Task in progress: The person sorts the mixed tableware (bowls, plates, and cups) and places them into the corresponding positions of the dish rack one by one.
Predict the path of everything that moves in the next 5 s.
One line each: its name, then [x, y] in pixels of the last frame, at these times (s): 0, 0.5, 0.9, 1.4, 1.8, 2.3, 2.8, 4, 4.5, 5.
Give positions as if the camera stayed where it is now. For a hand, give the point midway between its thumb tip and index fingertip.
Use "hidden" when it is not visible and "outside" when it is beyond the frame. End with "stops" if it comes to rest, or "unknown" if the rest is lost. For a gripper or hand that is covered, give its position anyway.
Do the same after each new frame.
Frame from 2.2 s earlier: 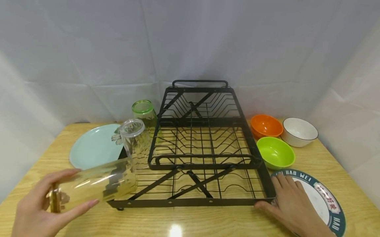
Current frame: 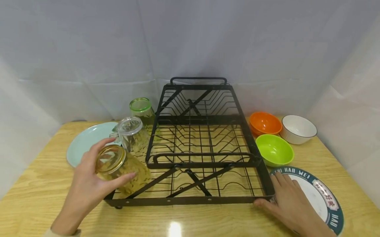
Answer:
left hand: [123, 155] [127, 155] [127, 153] [128, 151] [129, 152] [112, 147] [72, 158] [101, 159] [94, 161] [90, 160]

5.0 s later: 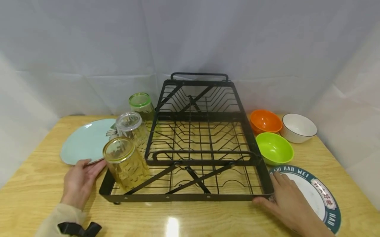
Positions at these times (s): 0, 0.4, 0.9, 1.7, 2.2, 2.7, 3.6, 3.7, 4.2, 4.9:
pale blue plate with flower: [93, 142] [87, 139] [83, 137] [74, 136] [63, 134] [51, 119] [50, 106] [51, 105] [71, 89] [106, 69]
left hand: [89, 155] [82, 156] [79, 152] [82, 150] [73, 149] [66, 140] [60, 136] [59, 137] [70, 122] [92, 101]

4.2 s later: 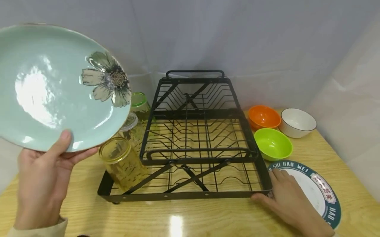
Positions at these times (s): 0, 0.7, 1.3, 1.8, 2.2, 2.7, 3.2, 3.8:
pale blue plate with flower: [56, 88] [92, 67] [128, 59] [178, 75] [196, 93] [204, 97] [209, 94] hidden
left hand: [63, 123] [84, 101] [110, 93] [138, 92] [151, 98] [161, 98] [166, 94] unknown

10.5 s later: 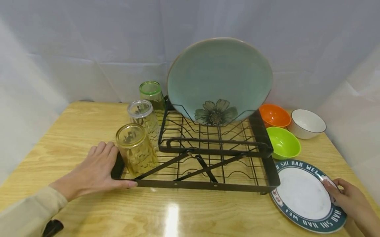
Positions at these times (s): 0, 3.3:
white plate with lettered teal rim: [306, 195] [266, 70]
right hand: [318, 181] [311, 59]

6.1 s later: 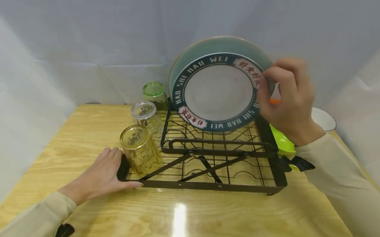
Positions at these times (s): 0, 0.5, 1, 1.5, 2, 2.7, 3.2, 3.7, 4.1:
lime green bowl: [283, 142] [283, 142] [283, 142] [287, 140] [287, 139] [291, 130] [289, 125] [281, 123] [274, 123]
right hand: [260, 75] [295, 82] [294, 135] [285, 139] [284, 138] [291, 130] [291, 125] [287, 119] [279, 117]

